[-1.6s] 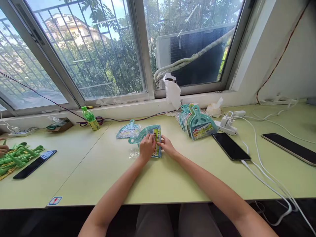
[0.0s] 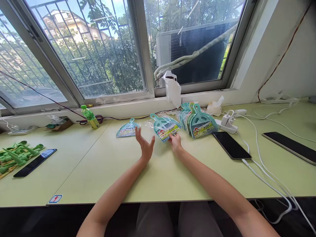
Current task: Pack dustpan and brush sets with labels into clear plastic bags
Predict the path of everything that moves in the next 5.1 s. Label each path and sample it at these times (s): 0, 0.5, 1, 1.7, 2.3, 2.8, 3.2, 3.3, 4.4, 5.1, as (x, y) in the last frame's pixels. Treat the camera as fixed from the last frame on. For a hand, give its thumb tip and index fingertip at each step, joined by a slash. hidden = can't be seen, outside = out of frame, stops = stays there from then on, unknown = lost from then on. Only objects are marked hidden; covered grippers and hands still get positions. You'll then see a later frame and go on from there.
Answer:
bagged teal dustpan and brush set: (164, 127) (160, 129) (158, 130) (160, 128) (160, 129) (150, 130) (154, 131) (155, 132) (156, 132) (161, 131)
left hand: (153, 135)/(141, 127) (162, 142)/(160, 137) (153, 136)/(153, 134) (159, 138)/(159, 135) (159, 140)/(160, 138) (145, 135)/(145, 134) (147, 138)/(149, 136) (147, 137)/(149, 136) (152, 141)/(151, 136) (154, 137)/(146, 127)
right hand: (168, 133)/(171, 132) (164, 136)/(167, 135) (162, 136)/(166, 134) (164, 134)/(168, 133) (165, 136)/(166, 134) (169, 136)/(164, 129) (168, 132)/(167, 131) (168, 132)/(167, 131) (168, 133)/(167, 132) (170, 133)/(173, 126)

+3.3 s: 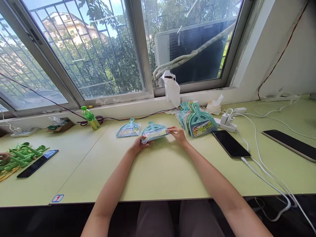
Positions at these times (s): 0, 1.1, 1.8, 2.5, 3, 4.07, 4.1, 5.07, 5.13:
left hand: (146, 137)/(149, 135) (151, 141)/(151, 136) (153, 137)/(146, 127) (144, 132)/(146, 134) (150, 137)/(149, 132) (148, 135)/(147, 133) stops
right hand: (168, 131)/(166, 130) (167, 132)/(166, 131) (169, 133)/(172, 126) (162, 137)/(161, 132) (163, 134)/(162, 136) (166, 135)/(169, 127) stops

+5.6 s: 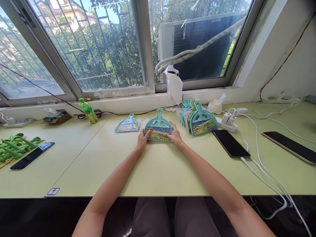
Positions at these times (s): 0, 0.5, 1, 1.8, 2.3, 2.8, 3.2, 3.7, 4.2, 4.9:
bagged teal dustpan and brush set: (159, 128) (156, 129) (135, 123) (128, 123) stops
left hand: (151, 130)/(149, 130) (148, 130)/(146, 130) (127, 127)/(127, 126) (118, 124)/(114, 124) (127, 122)/(126, 121) (127, 127)/(126, 128) (129, 126)/(129, 126) (130, 125)/(129, 126) (126, 128)/(130, 125) (129, 128)/(132, 126)
right hand: (163, 134)/(169, 121) (163, 132)/(166, 120) (161, 132)/(165, 123) (158, 140)/(154, 135) (157, 141)/(154, 137) (157, 141)/(155, 139) (157, 141)/(155, 140) (157, 141)/(155, 140) (157, 141)/(155, 140) (192, 123)/(197, 117)

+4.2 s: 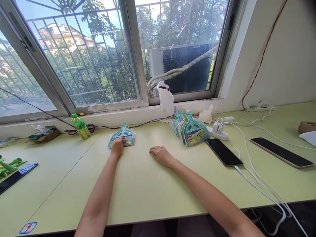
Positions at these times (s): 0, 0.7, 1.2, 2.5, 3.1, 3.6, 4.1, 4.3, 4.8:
teal dustpan: (195, 131) (195, 131) (194, 131) (193, 130) (167, 136) (151, 140) (143, 139) (147, 142) (151, 143)
teal hand brush: (194, 128) (194, 128) (193, 128) (192, 128) (166, 135) (150, 140) (143, 139) (146, 141) (149, 142)
colorful paper label: (197, 137) (199, 135) (198, 136) (197, 136) (172, 142) (160, 141) (151, 141) (154, 145) (157, 147)
clear plastic bag: (196, 133) (196, 132) (195, 132) (194, 132) (168, 138) (151, 139) (144, 139) (147, 142) (150, 143)
left hand: (120, 142)/(125, 139) (123, 142)/(126, 140) (123, 142)/(126, 140) (123, 142)/(126, 140) (146, 144)/(146, 137) (151, 150)/(151, 148) (142, 146)/(143, 146) (145, 147)/(146, 148) (144, 147)/(147, 145)
right hand: (152, 155)/(150, 154) (185, 134)/(190, 128) (181, 138)/(185, 128) (182, 135)/(184, 138) (158, 147)/(159, 151) (151, 157)/(156, 157) (159, 145)/(158, 141) (158, 145)/(158, 143) (158, 144)/(160, 142)

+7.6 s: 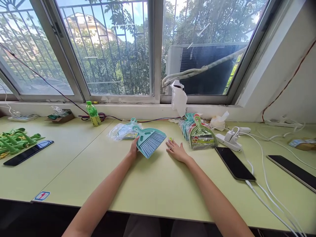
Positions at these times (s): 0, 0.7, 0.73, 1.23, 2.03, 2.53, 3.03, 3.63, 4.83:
teal dustpan: (150, 141) (162, 152) (162, 152) (155, 144) (151, 151) (147, 151) (147, 151) (147, 151) (151, 151)
teal hand brush: (149, 141) (161, 153) (161, 152) (175, 144) (172, 152) (173, 153) (174, 154) (174, 154) (177, 149)
colorful paper label: (171, 140) (179, 142) stops
left hand: (140, 136)/(143, 138) (156, 148)/(155, 139) (155, 148)/(155, 140) (145, 137)/(149, 137) (146, 143)/(146, 142) (140, 138)/(142, 138) (130, 136)/(132, 136) (130, 136)/(133, 136) (142, 143)/(142, 142)
right hand: (168, 149)/(167, 143) (159, 144)/(160, 144) (159, 144)/(160, 144) (174, 134)/(171, 138) (176, 143)/(176, 145) (176, 143)/(176, 144) (181, 139)/(179, 140) (180, 139)/(179, 140) (175, 140)/(178, 142)

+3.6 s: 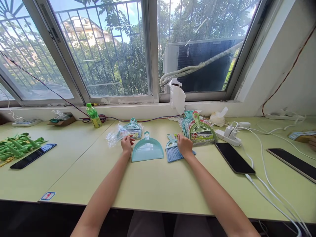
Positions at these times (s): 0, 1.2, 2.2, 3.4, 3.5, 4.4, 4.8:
teal dustpan: (148, 149) (151, 149) (167, 159) (168, 158) (168, 158) (172, 158) (172, 157)
teal hand brush: (173, 151) (176, 146) (166, 160) (167, 160) (167, 159) (172, 160) (172, 159)
left hand: (130, 136)/(133, 136) (142, 142)/(142, 141) (156, 147)/(154, 153) (153, 148)/(158, 145) (152, 149)/(158, 146) (154, 151)/(160, 150) (154, 151)/(159, 150)
right hand: (179, 136)/(178, 138) (174, 138)/(177, 139) (161, 149)/(163, 147) (160, 150)/(161, 149) (160, 150)/(161, 149) (163, 151)/(164, 151) (163, 151)/(164, 151)

